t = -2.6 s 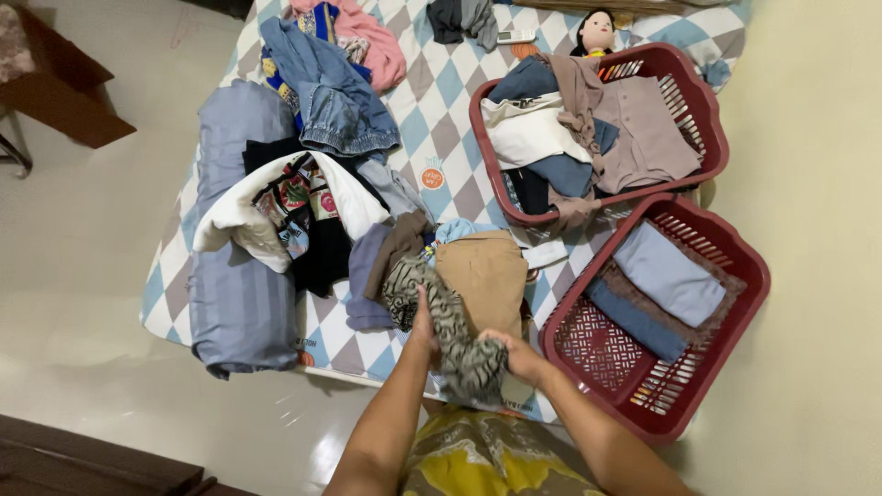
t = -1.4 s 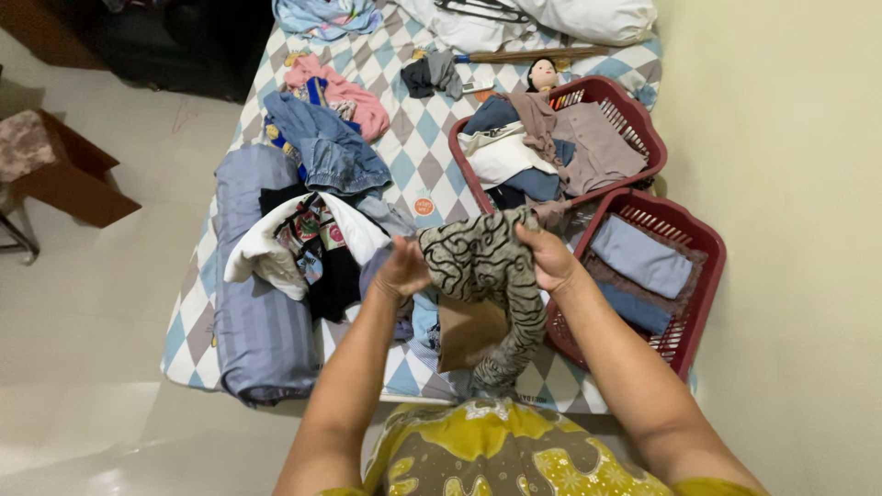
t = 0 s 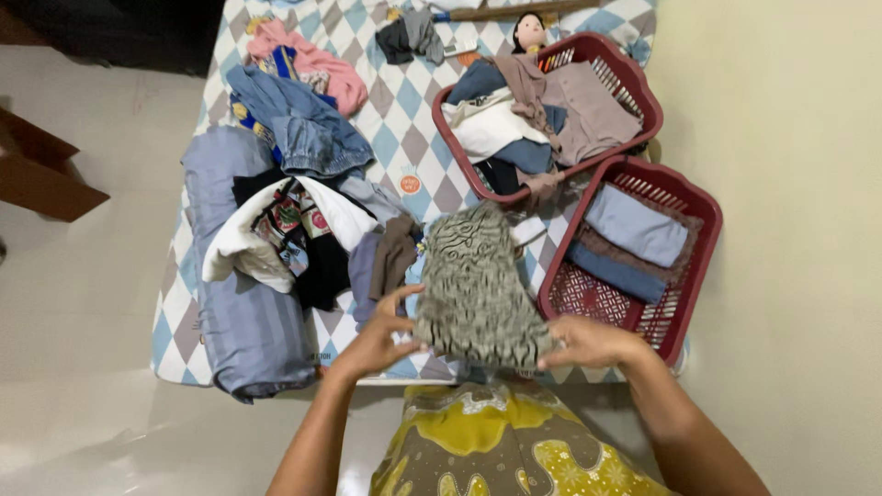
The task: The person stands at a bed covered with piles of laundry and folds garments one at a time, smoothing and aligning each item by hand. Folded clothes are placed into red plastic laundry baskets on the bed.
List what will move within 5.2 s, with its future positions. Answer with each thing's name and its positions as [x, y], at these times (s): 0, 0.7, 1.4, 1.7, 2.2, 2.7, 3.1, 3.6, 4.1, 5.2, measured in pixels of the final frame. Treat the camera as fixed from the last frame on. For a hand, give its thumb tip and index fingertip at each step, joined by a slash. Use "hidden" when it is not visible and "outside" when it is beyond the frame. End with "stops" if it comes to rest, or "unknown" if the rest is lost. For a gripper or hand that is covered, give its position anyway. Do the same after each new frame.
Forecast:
grey-green garment with black swirl pattern: [475, 296] [469, 258] [479, 250] [535, 284] [617, 296] [601, 302] stops
tan folded garment: [490, 259] [490, 259] [490, 259] [490, 259] [490, 259] [490, 259] [484, 281] [479, 281] [474, 269] [475, 255]
navy garment with white floral print: hidden hidden hidden hidden hidden hidden hidden hidden [447, 303] [465, 307]
left hand: [424, 350]/[416, 338] [457, 289]/[435, 271] [441, 285]/[466, 292] [450, 265]/[483, 260] [578, 275]/[577, 247] [539, 274]/[527, 248] [450, 319]/[424, 312] [462, 332]/[417, 332] [442, 301]/[443, 304] [442, 276]/[453, 279]
right hand: [542, 365]/[546, 363] [501, 275]/[504, 266] [503, 262]/[507, 255] [587, 279]/[579, 266] [664, 307]/[664, 297] [646, 293]/[665, 270] [565, 295]/[560, 278] [509, 345]/[504, 319] [485, 331]/[481, 299] [490, 294]/[475, 272]

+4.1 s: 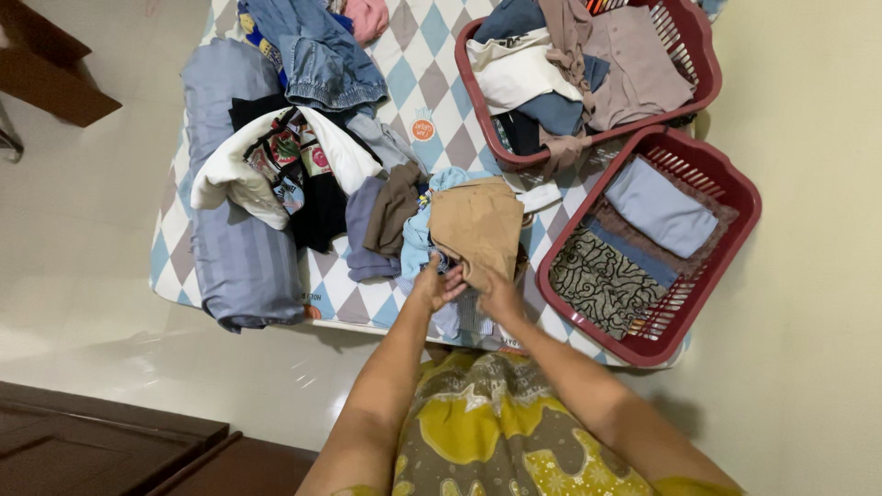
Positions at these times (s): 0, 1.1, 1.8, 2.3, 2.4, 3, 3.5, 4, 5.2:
tan folded garment: [477, 231] [479, 217] [524, 175] [676, 341] [677, 347] [690, 334] [677, 326] [698, 300] hidden
navy garment with white floral print: [446, 262] [464, 268] [496, 206] [645, 255] [650, 270] [642, 245] [638, 273] [648, 263] [621, 283]
light aqua blue garment: [418, 237] [418, 237] [418, 237] [418, 237] [418, 237] [418, 237] [418, 237] [418, 237] [454, 234]
left hand: [441, 260]/[442, 262] [443, 233]/[456, 238] [466, 223]/[461, 227] [560, 224]/[569, 226] [574, 235]/[581, 235] [558, 221]/[558, 219] [588, 256]/[581, 246] [611, 297]/[637, 272] [436, 265]/[400, 293]
right hand: [482, 296]/[482, 262] [490, 259]/[477, 235] [535, 216]/[541, 198] [729, 299]/[722, 275] [721, 312]/[713, 291] [723, 288]/[707, 268] [678, 307]/[667, 288] [646, 304]/[650, 264] [542, 252]/[537, 242]

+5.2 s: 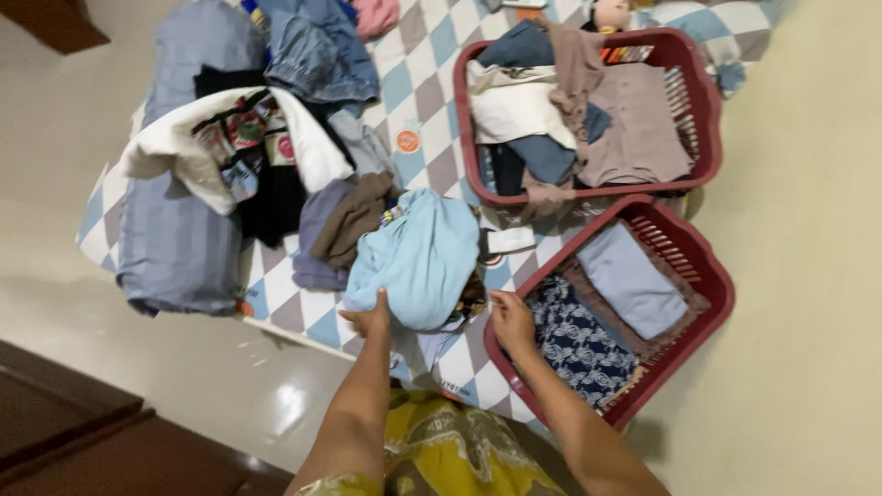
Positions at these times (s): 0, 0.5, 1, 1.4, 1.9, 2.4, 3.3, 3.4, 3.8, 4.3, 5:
light aqua blue garment: [418, 258] [426, 255] [420, 246] [450, 284] [519, 267] [579, 347] [586, 353] [592, 355] [588, 343] [573, 352] [560, 341]
blue-white striped embroidered shirt: [427, 344] [427, 344] [427, 344] [427, 344] [427, 344] [427, 344] [427, 344] [427, 344] [427, 344] [427, 344] [408, 290]
left hand: [388, 288]/[345, 307] [400, 290]/[398, 297] [383, 283]/[396, 285] [427, 265]/[426, 213] [498, 329]/[516, 330] [568, 345]/[586, 360] [564, 352]/[563, 318] [564, 338]/[579, 313] [547, 370]/[570, 337] [503, 306]/[509, 301] [370, 297]/[345, 284]
right hand: [495, 304]/[493, 291] [411, 336]/[416, 285] [448, 275]/[416, 238] [503, 290]/[480, 235] [566, 294]/[560, 239] [565, 394]/[575, 349] [594, 379]/[645, 374] [604, 387]/[644, 371] [560, 375]/[612, 353] [588, 354]/[621, 337] [413, 268]/[429, 243]

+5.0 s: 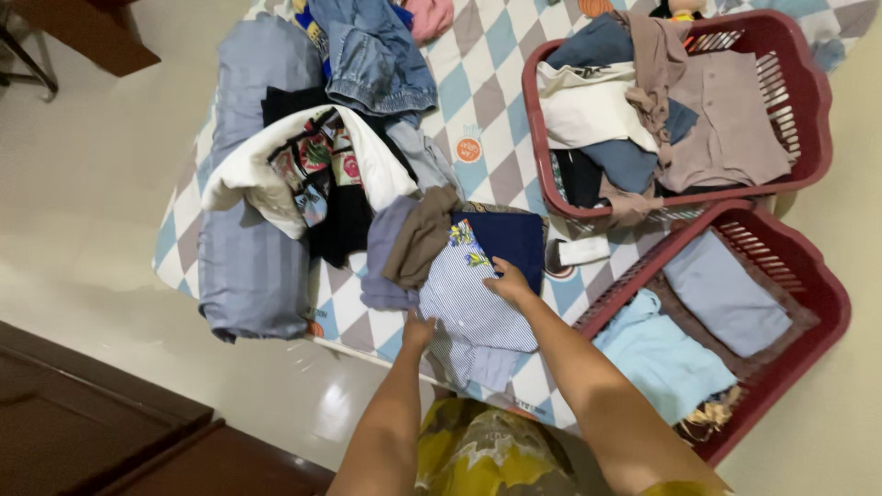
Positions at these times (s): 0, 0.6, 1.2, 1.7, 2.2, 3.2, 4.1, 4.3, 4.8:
blue-white striped embroidered shirt: [475, 303] [463, 325] [495, 274] [492, 269] [499, 285] [505, 312] [587, 362] [620, 389] [669, 355]
plain navy folded garment: [507, 245] [507, 245] hidden hidden hidden [503, 258] [617, 308] [618, 316] [687, 352]
left hand: [437, 312]/[410, 299] [426, 301]/[411, 301] [464, 255]/[448, 247] [470, 272]/[438, 260] [477, 266]/[450, 255] [483, 293]/[486, 276] [503, 295]/[480, 277] [557, 330]/[579, 357] [632, 272]/[657, 278]
right hand: [480, 281]/[493, 254] [467, 320]/[461, 307] [534, 272]/[539, 260] [514, 281]/[530, 276] [517, 296]/[534, 285] [523, 263]/[506, 240] [629, 375]/[625, 340] [672, 431]/[662, 387] [788, 459]/[762, 441]

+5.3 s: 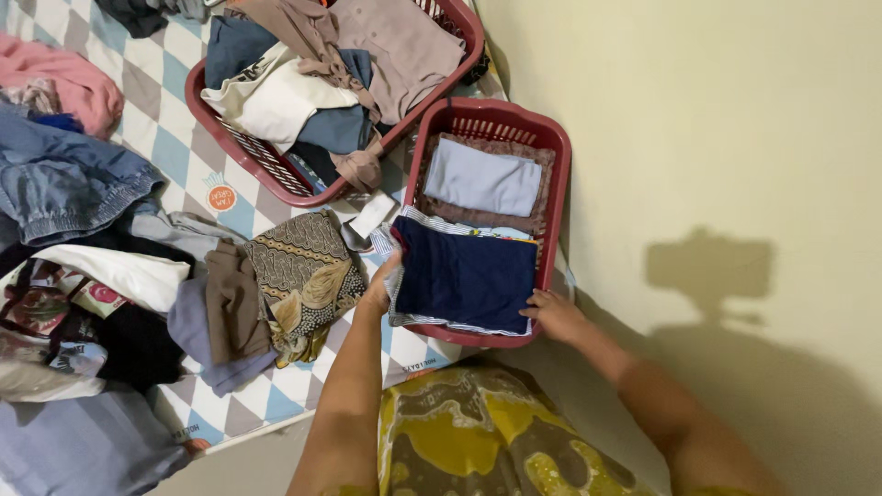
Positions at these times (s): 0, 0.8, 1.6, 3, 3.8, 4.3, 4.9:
blue-white striped embroidered shirt: [455, 282] [452, 280] [467, 246] [401, 244] stops
plain navy folded garment: [466, 278] [470, 278] [479, 266] [460, 280] stops
brown folded batik cloth: [305, 271] [305, 271] [305, 271] [302, 279] [317, 268] [344, 316] [467, 294]
left hand: [405, 255]/[407, 254] [410, 265]/[402, 248] [437, 260]/[426, 221] [283, 328]/[254, 339] [292, 298]/[278, 282] [298, 355]/[295, 329] [379, 272]/[401, 268]
right hand: [540, 319]/[518, 310] [500, 293]/[539, 255] [498, 286]/[527, 249] [357, 298]/[348, 277] [322, 303]/[323, 277] [356, 326]/[345, 308] [447, 298]/[445, 253]

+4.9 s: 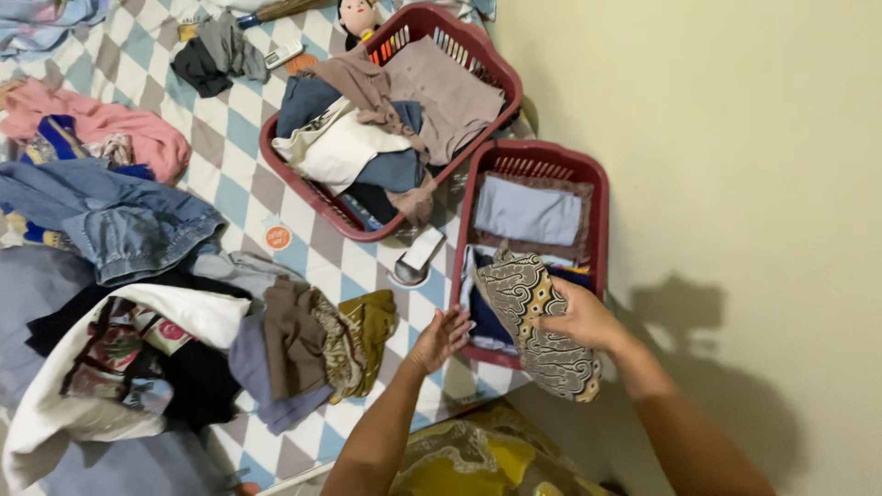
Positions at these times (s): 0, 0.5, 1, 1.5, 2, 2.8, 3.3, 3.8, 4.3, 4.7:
brown folded batik cloth: [537, 324] [551, 205] [541, 209] [541, 217] stops
mustard and cream batik garment: [354, 342] [354, 342] [354, 342] [354, 337] [357, 337] [399, 323] [368, 363] [386, 352] [447, 342] [457, 339]
left hand: [445, 304]/[461, 301] [499, 206]/[500, 198] [482, 225]/[455, 206] [371, 322]/[349, 320] [384, 337]/[346, 317] [380, 334]/[383, 326] [311, 376]/[346, 331] [307, 392]/[367, 343] [388, 334]/[425, 316] [402, 356]/[390, 309]
right hand: [534, 325]/[528, 282] [607, 205]/[605, 182] [557, 241]/[582, 204] [465, 292]/[458, 271] [449, 319]/[443, 301] [443, 339]/[441, 309] [452, 306]/[446, 271] [453, 344]/[432, 329] [482, 311]/[462, 317] [498, 319]/[474, 321]

